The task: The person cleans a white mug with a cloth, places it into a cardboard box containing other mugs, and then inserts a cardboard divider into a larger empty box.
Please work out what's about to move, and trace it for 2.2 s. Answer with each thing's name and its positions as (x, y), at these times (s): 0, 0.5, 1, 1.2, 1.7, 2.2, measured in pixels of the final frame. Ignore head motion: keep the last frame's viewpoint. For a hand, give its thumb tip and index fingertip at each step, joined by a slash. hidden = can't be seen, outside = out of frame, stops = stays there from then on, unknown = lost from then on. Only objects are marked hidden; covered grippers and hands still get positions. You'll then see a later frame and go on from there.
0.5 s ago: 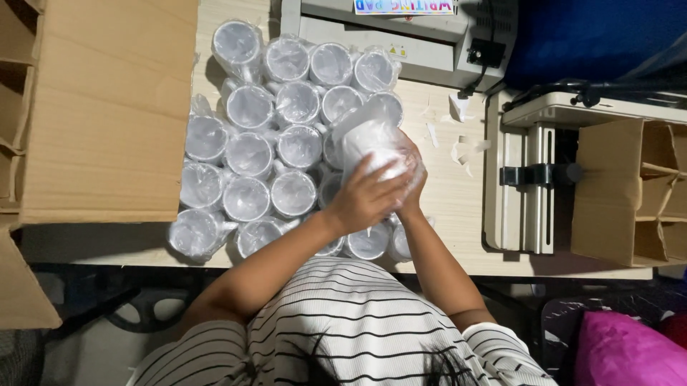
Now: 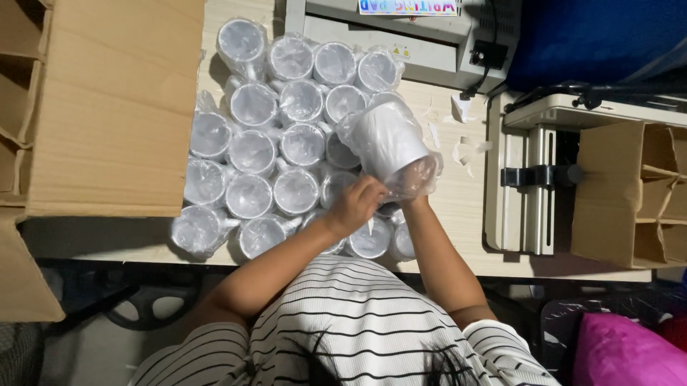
white mug in clear plastic bag: (389, 147) (383, 132) (359, 119) (355, 118) (362, 120) (363, 113)
left hand: (379, 197)/(382, 190) (358, 172)/(349, 156) (334, 141)/(327, 130) (349, 161)/(341, 158) (347, 149)/(350, 155) (356, 125)/(365, 121)
right hand: (400, 152)/(409, 146) (409, 132)/(417, 121) (375, 112)/(380, 112) (372, 110)/(378, 108) (378, 108)/(380, 107) (368, 100)/(385, 111)

